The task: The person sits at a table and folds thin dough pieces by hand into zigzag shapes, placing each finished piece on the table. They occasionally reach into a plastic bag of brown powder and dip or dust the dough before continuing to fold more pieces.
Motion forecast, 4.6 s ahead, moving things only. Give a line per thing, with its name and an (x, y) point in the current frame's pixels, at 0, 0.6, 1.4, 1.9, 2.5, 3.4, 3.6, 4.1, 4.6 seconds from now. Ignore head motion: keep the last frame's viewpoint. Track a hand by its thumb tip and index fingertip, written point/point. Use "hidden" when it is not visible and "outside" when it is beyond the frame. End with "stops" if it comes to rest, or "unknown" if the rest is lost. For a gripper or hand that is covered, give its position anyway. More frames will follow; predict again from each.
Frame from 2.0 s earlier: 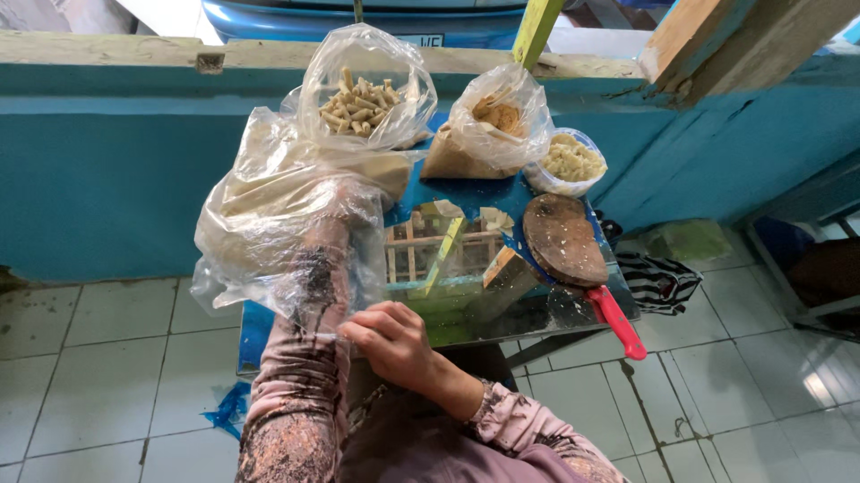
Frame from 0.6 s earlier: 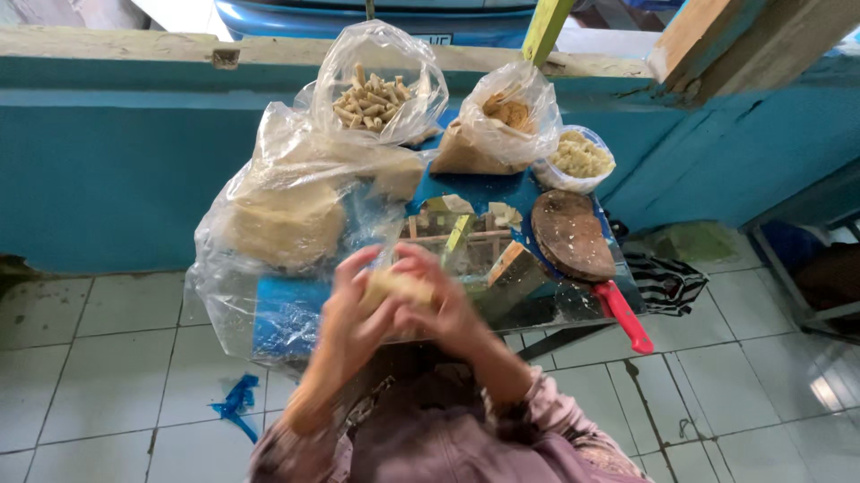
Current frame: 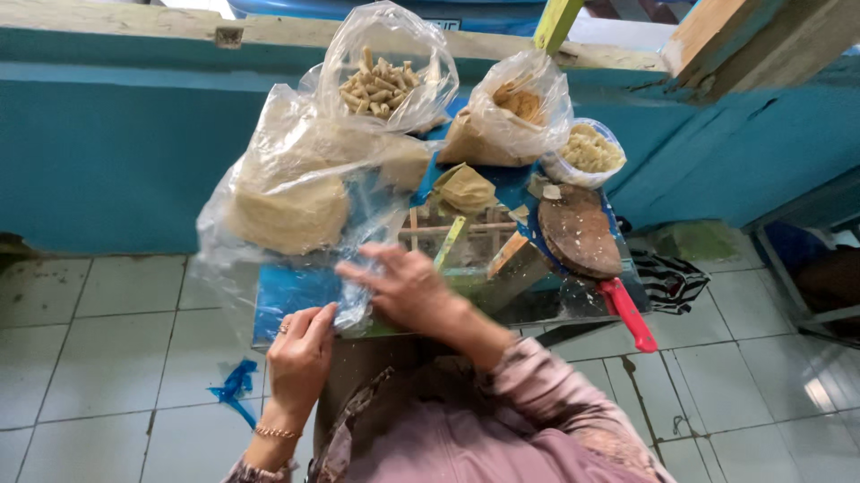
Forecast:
large clear plastic bag of dough sheets: (298, 208) (295, 189) (290, 207) stops
single thin dough square: hidden hidden hidden (452, 263) (445, 282) (461, 278) stops
left hand: (327, 324)/(332, 304) (303, 249)/(277, 241) (341, 297)/(328, 282) (454, 258)/(451, 251) (448, 272)/(453, 265) (442, 289)/(450, 276) (443, 291)/(450, 279) stops
right hand: (374, 297)/(353, 270) (348, 299)/(331, 269) (455, 153)/(457, 153) (462, 251)/(456, 246) (464, 272)/(466, 262) (484, 313)/(469, 297) (538, 241)/(525, 230) (523, 107)/(524, 112) (497, 104)/(510, 107)

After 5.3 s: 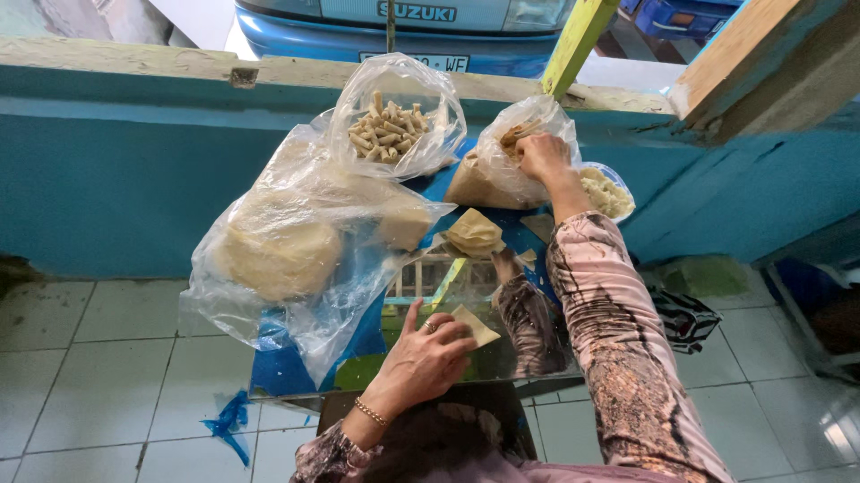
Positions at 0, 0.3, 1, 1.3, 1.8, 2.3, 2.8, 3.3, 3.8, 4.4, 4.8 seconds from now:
small plastic spoon: hidden (537, 142) (481, 317) (479, 327) (501, 299) (509, 215) (515, 145) stops
left hand: (466, 364)/(473, 347) (466, 363)/(473, 348) (442, 344)/(451, 331) (449, 351)/(462, 334) (452, 350)/(460, 328) (438, 339)/(437, 330) (447, 336)/(438, 335) (458, 352)/(455, 346) (457, 326)/(454, 323) (457, 340)/(469, 332) (454, 343)/(468, 335)
right hand: (524, 155)/(516, 151) (551, 131)/(546, 133) (505, 310)/(500, 303) (501, 345)/(496, 322) (527, 309)/(522, 293) (530, 157)/(530, 134) (494, 328)/(500, 325) (472, 354)/(475, 330) (470, 330)/(472, 322) (591, 223)/(587, 210) (599, 222)/(578, 212)

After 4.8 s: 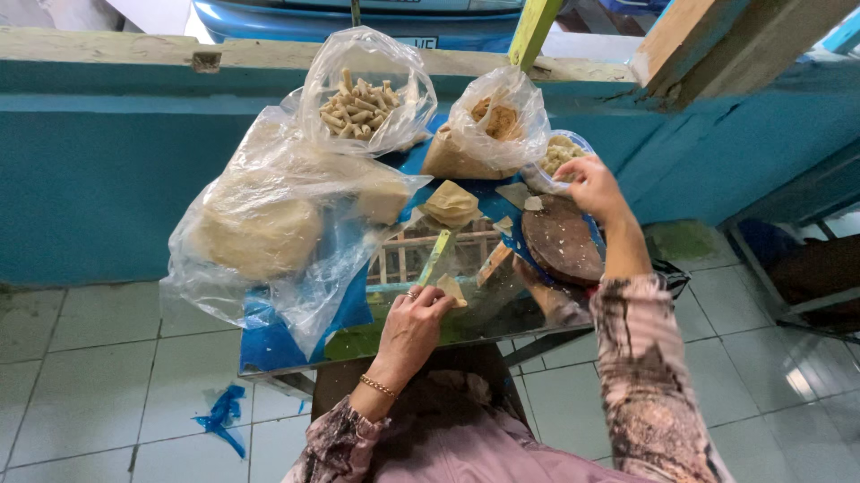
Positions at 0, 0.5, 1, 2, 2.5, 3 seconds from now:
left hand: (439, 313)/(452, 304) (434, 316)/(450, 304) (446, 309)/(449, 304) (440, 292)/(435, 291) (436, 289)/(435, 287) (428, 288)/(431, 280)
right hand: (571, 189)/(551, 181) (469, 281)/(441, 263) (462, 286)/(451, 267) (453, 294)/(449, 284) (453, 284)/(445, 270) (453, 183)/(448, 168)

